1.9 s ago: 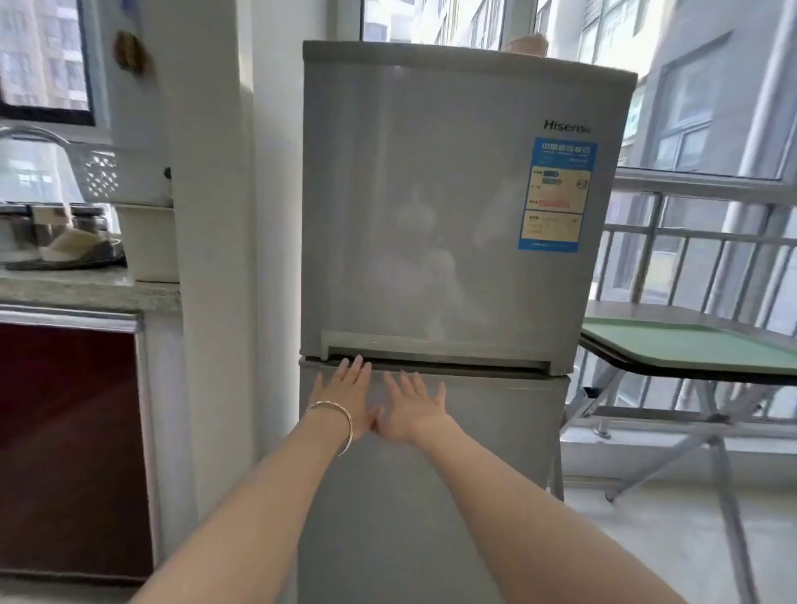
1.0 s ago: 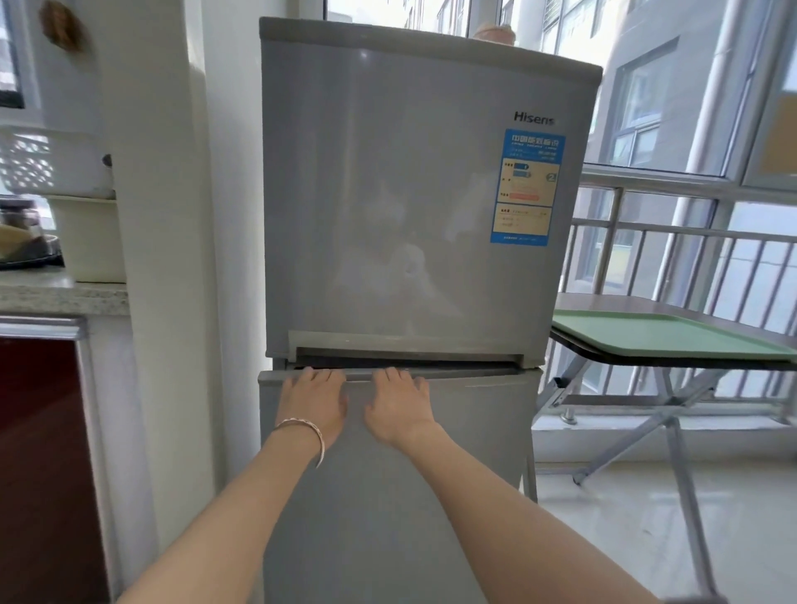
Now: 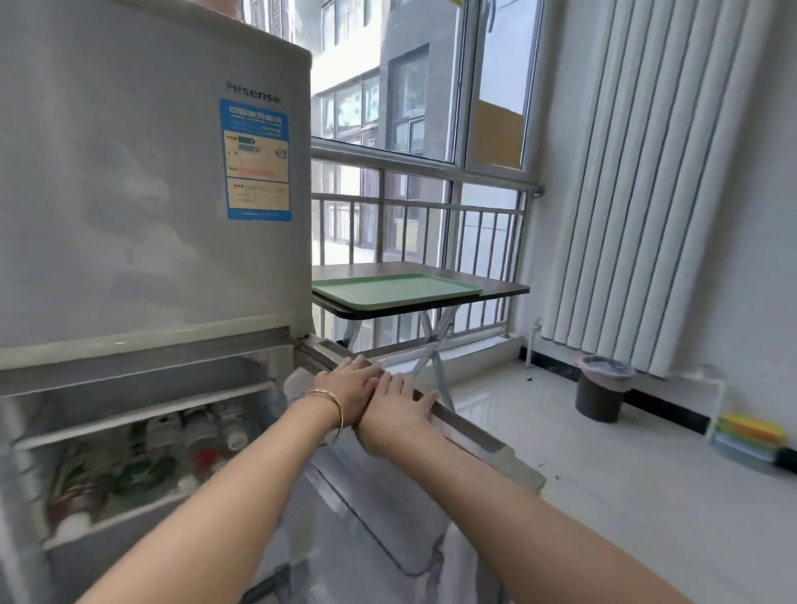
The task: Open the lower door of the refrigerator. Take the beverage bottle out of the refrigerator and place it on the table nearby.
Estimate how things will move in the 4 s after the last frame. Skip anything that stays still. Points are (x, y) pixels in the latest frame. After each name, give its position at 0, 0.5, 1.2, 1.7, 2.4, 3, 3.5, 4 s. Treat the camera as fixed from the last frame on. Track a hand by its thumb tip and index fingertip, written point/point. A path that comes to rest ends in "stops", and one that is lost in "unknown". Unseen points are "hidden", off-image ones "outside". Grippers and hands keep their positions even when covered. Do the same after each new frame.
grey lower refrigerator door: (398, 511) (422, 499) (437, 462) stops
clear square bottle with yellow label: (232, 421) (232, 421) (232, 421) (232, 421) (238, 419) (234, 412) (293, 338) (364, 238)
left hand: (376, 376)/(382, 366) (422, 385)/(412, 356) (240, 423)/(234, 391) (228, 434)/(218, 411) (213, 449)/(210, 413) (247, 389)/(238, 380) (308, 305)/(302, 300) (360, 211)/(339, 211)
right hand: (366, 416)/(388, 369) (410, 417)/(430, 362) (233, 441)/(238, 389) (231, 464)/(234, 423) (243, 430)/(231, 414) (236, 361)/(235, 341) (304, 294)/(321, 270) (344, 259)/(384, 237)

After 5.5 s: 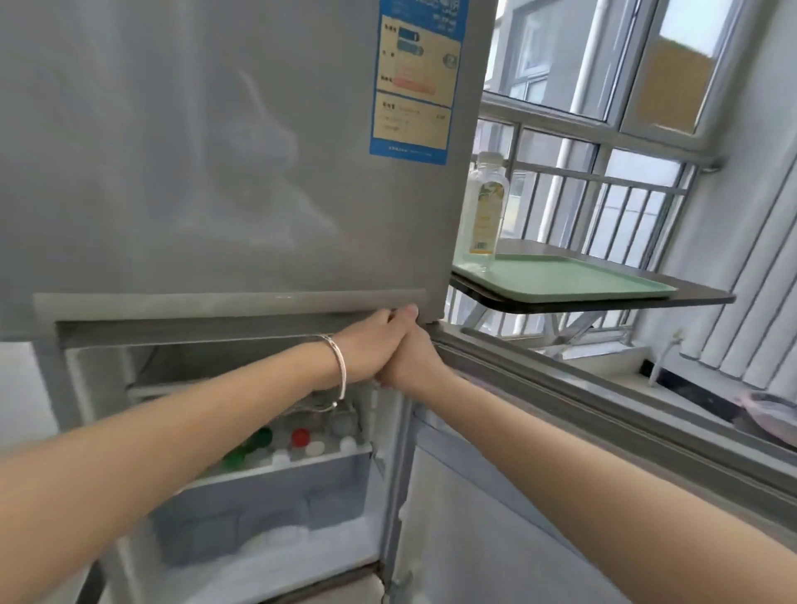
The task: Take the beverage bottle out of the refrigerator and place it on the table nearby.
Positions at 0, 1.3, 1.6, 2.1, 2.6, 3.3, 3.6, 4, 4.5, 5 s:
water bottle with red cap and red label: (300, 423) (302, 402) (307, 424) (383, 392) (514, 206) (532, 207) (521, 207) stops
left hand: (414, 304)/(405, 338) (298, 443)/(281, 398) (321, 442)/(319, 424) (409, 358)/(394, 367) (549, 145)/(503, 142) (557, 232)/(529, 237) (554, 229)/(531, 245) (551, 217)/(536, 238) (458, 289)/(446, 323) (283, 403)/(270, 414)
right hand: (372, 350)/(377, 333) (327, 425)/(303, 409) (317, 423)/(306, 405) (409, 334)/(411, 301) (494, 280)/(486, 253) (521, 245)/(512, 246) (528, 234)/(519, 243) (529, 231)/(545, 222) (413, 322)/(428, 332) (272, 453)/(286, 432)

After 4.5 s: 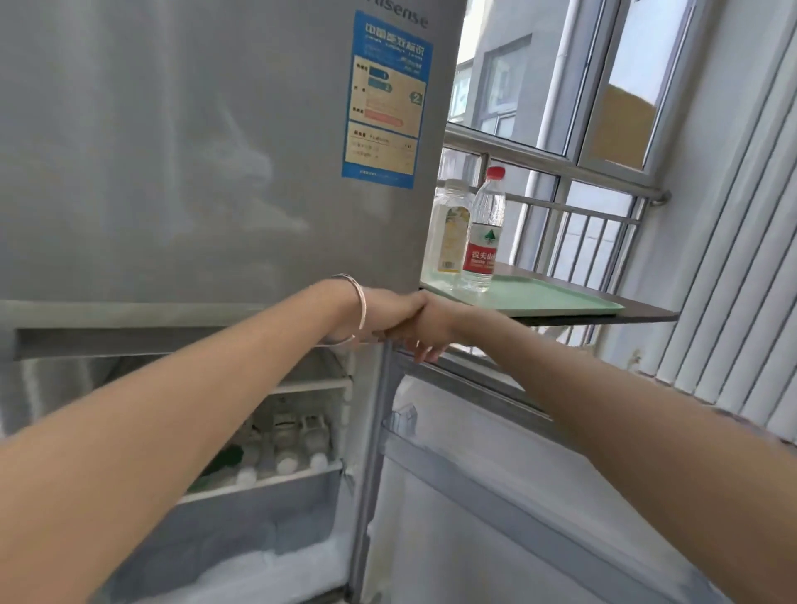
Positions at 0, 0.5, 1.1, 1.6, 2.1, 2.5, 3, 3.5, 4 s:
water bottle with green cap and green label: (234, 448) (234, 448) (234, 448) (231, 430) (337, 401) (470, 252) (544, 220) (515, 231) (511, 232)
left hand: (422, 304)/(412, 336) (250, 417)/(236, 430) (212, 445)/(193, 442) (240, 461)/(236, 438) (353, 387)/(343, 370) (488, 225)/(470, 242) (548, 226)/(532, 238) (538, 245)/(518, 260) (532, 230)/(524, 261)
right hand: (381, 335)/(395, 345) (237, 470)/(253, 449) (227, 479)/(213, 453) (261, 444)/(244, 409) (332, 334)/(347, 295) (457, 325)/(444, 295) (521, 261)/(525, 251) (505, 267)/(503, 264) (499, 261)/(500, 259)

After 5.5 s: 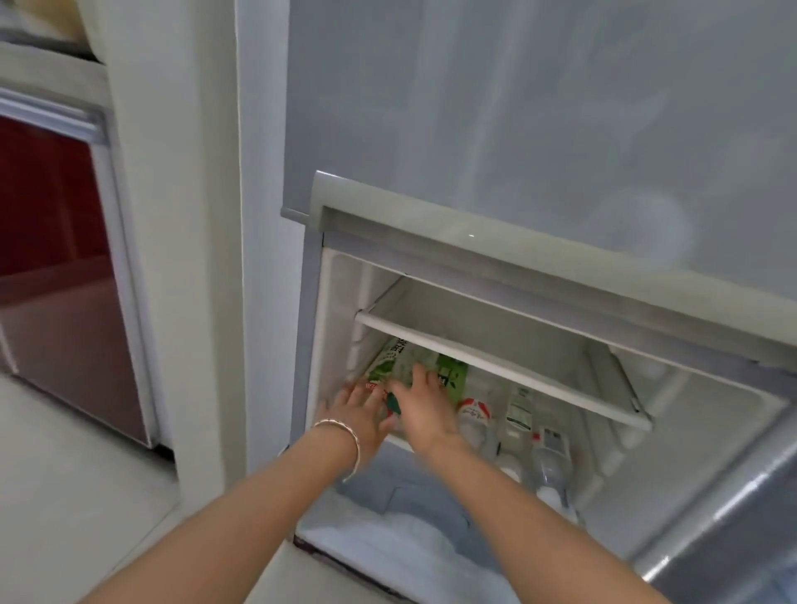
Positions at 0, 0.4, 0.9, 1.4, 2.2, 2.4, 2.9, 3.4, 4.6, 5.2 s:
unlabelled clear bottle with green cap: (406, 377) (419, 387) (514, 508) outside outside outside outside stops
large pale drink bottle with red label and white cap: (384, 367) (384, 367) hidden hidden hidden hidden hidden hidden (380, 376) (364, 396)
left hand: (391, 417)/(382, 379) (392, 432)/(389, 362) (553, 522)/(541, 478) unknown
right hand: (389, 416)/(392, 380) (437, 464)/(412, 418) (525, 460)/(534, 405) outside outside outside outside outside (369, 423)/(365, 406) (362, 395)/(364, 365)

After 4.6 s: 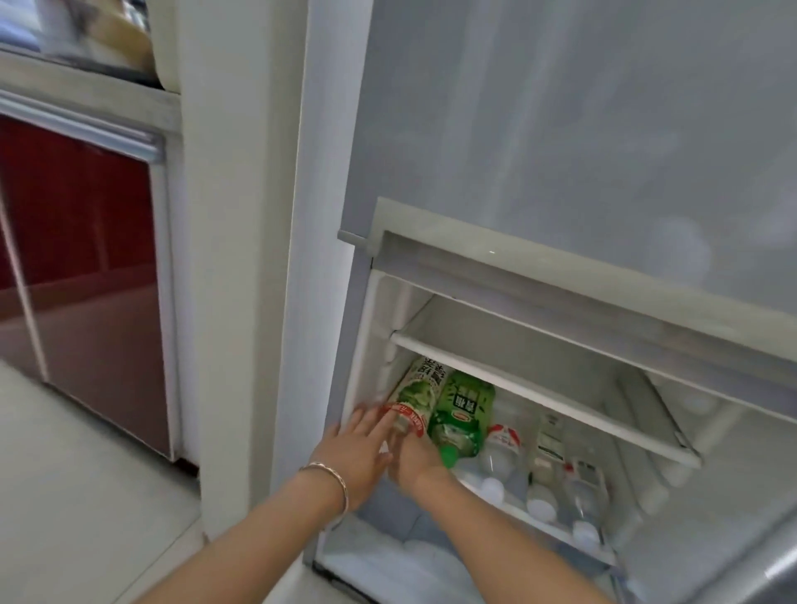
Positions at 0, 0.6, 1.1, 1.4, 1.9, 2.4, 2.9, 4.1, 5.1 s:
large pale drink bottle with red label and white cap: (413, 399) (408, 420) (557, 548) outside hidden outside outside hidden outside
green plum tea bottle: (461, 415) (461, 415) (461, 415) (461, 415) (461, 415) hidden hidden (470, 414) (473, 471)
left hand: (387, 447)/(394, 402) (397, 443)/(409, 384) (584, 568)/(588, 478) outside unknown
right hand: (398, 446)/(394, 428) (401, 418)/(403, 387) (567, 434)/(600, 434) outside unknown

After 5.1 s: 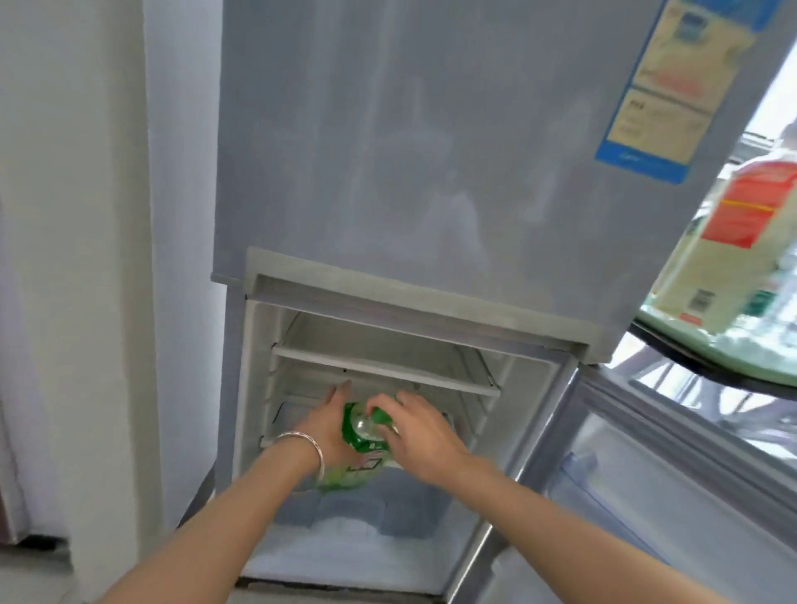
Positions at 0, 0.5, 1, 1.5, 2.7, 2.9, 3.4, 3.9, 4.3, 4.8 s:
green plum tea bottle: (357, 445) (537, 471) outside outside outside stops
clear water bottle with white cap and red-white label: (389, 435) (389, 435) (389, 435) (389, 435) (389, 435) (389, 435) (386, 426) (391, 423) (432, 435) (706, 370)
left hand: (372, 463)/(350, 389) (576, 450)/(544, 385) outside outside (445, 445)/(449, 420) (388, 468)/(385, 414) (348, 490)/(343, 439) (369, 465)/(365, 416) (450, 464)/(432, 406) outside/(715, 268)
right hand: (382, 427)/(370, 409) (580, 391)/(588, 354) outside (785, 299)/outside (441, 443)/(444, 406) (402, 465)/(399, 425) (384, 481)/(371, 443) (395, 435)/(386, 409) (432, 426)/(435, 389) (675, 422)/(705, 349)

